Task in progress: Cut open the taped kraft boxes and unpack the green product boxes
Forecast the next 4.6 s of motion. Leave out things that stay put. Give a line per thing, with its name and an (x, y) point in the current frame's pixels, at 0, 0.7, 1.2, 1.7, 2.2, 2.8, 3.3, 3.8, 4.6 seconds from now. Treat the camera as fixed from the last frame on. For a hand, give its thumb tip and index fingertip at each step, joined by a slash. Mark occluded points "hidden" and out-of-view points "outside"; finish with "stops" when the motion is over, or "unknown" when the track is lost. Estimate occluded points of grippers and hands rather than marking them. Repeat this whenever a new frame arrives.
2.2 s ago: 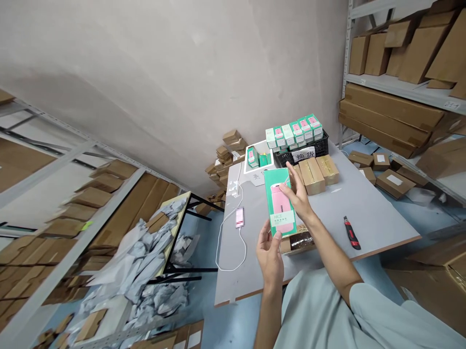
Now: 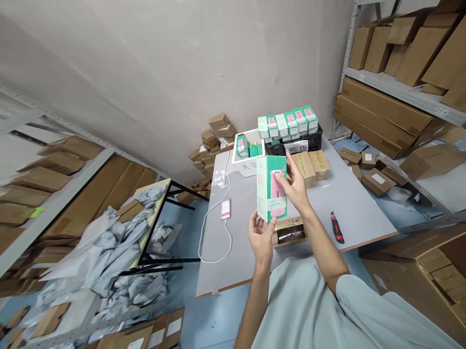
green product box: (272, 188) (273, 188) (272, 240) (281, 222) (284, 208) (286, 232) (297, 211) (287, 209) (277, 219)
left hand: (275, 216)/(261, 209) (253, 211)/(265, 213) unknown
right hand: (275, 173)/(281, 151) (269, 184)/(276, 167) (274, 271)/(269, 269) (274, 238)/(272, 228) (289, 190)/(292, 195) (287, 234)/(278, 247) (296, 193)/(294, 194) (285, 205)/(286, 191) (270, 232)/(272, 211)

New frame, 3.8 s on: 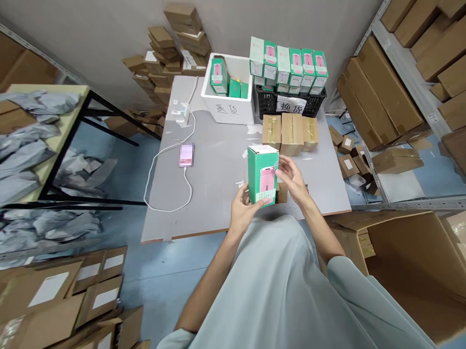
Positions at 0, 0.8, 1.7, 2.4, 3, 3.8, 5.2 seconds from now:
green product box: (263, 174) (250, 183) (227, 69) (235, 72) stops
opened kraft box: (278, 194) (278, 194) (278, 194) (278, 194) (261, 197) (208, 227) outside
left hand: (269, 197)/(254, 182) (240, 193)/(238, 187) (199, 63)/(199, 70) (231, 188)/(231, 194) (240, 191)/(242, 194) (179, 239)/(188, 231) outside
right hand: (273, 171)/(275, 155) (244, 196)/(249, 173) unknown

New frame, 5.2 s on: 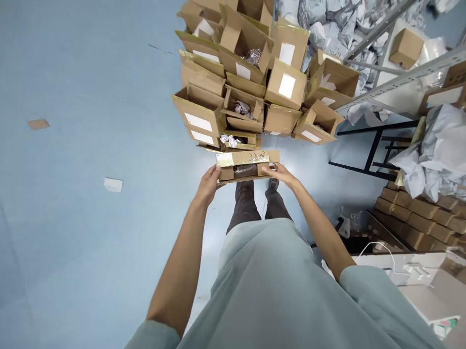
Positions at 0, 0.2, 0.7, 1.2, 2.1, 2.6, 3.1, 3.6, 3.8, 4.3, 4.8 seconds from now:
opened kraft box: (245, 166) (235, 152) (234, 136) (231, 135) (235, 131) hidden hidden hidden hidden hidden hidden
left hand: (221, 165)/(223, 164) (215, 148)/(216, 150) (215, 130)/(216, 132) (210, 129)/(214, 131) (220, 154)/(216, 159) (309, 291)/(301, 277) outside outside outside outside/(373, 344) (354, 342)/(363, 335)
right hand: (260, 168)/(261, 164) (247, 152)/(250, 153) (246, 137)/(248, 141) (249, 135)/(251, 138) (247, 164)/(254, 164) (314, 316)/(317, 290) outside outside outside outside (357, 347)/(357, 346)

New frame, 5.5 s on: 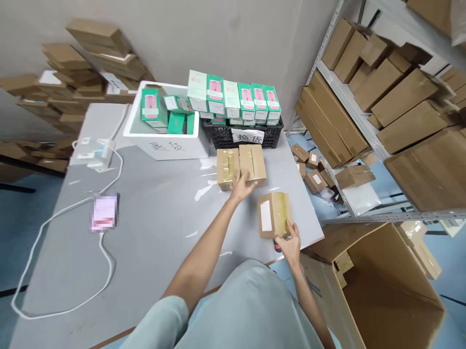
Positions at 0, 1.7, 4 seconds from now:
taped kraft box: (275, 214) (202, 252) (200, 258)
taped kraft box: (253, 163) (240, 170) (240, 170)
left hand: (257, 186)/(247, 173) (180, 280)/(181, 266) (176, 283)/(178, 269)

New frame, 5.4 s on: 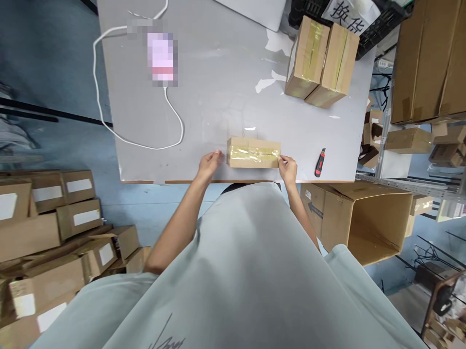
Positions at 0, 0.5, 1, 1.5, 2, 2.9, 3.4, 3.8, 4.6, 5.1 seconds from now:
taped kraft box: (253, 152) (260, 151) (248, 151) (267, 159) (247, 157) (250, 157) (250, 146) (266, 149) (248, 155) (248, 155)
left hand: (221, 146)/(224, 156) (242, 149)/(241, 152) (222, 145)/(227, 151) (249, 153)/(247, 154) (225, 154)/(223, 153) (238, 156)/(231, 154) (220, 140)/(225, 148) (241, 143)/(244, 148) (241, 125)/(235, 120) (290, 78)/(280, 67)
right hand: (278, 156)/(276, 157) (269, 155)/(270, 151) (264, 154)/(259, 156) (294, 151)/(293, 146) (262, 155)/(272, 143) (257, 160)/(269, 141) (268, 145)/(267, 132) (291, 144)/(293, 140) (299, 132)/(301, 134) (326, 89)/(336, 105)

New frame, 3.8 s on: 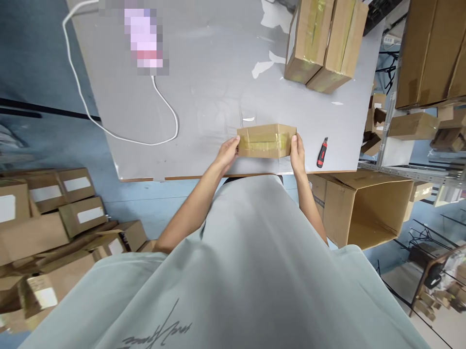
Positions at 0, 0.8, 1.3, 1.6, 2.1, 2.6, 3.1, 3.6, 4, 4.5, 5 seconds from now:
taped kraft box: (267, 141) (248, 147) (248, 147) (248, 147) (248, 147) (251, 143) (260, 146) stops
taped kraft box: (341, 44) (341, 44) (347, 37) (352, 37) (359, 38) stops
taped kraft box: (309, 39) (309, 39) (309, 39) (325, 34) stops
red and black utility knife: (322, 152) (322, 152) (322, 152) (322, 152) (322, 152) (315, 149) (285, 133) (254, 150) (252, 151) (261, 148) (280, 142)
left hand: (241, 135)/(244, 140) (240, 115)/(233, 110) (291, 60)/(279, 47) (317, 60)/(304, 50) (282, 79)/(272, 73) (230, 113)/(236, 125) (247, 151)/(234, 125) (250, 157)/(240, 131) stops
right hand: (294, 135)/(295, 130) (302, 122)/(302, 124) (330, 72)/(340, 90) unknown

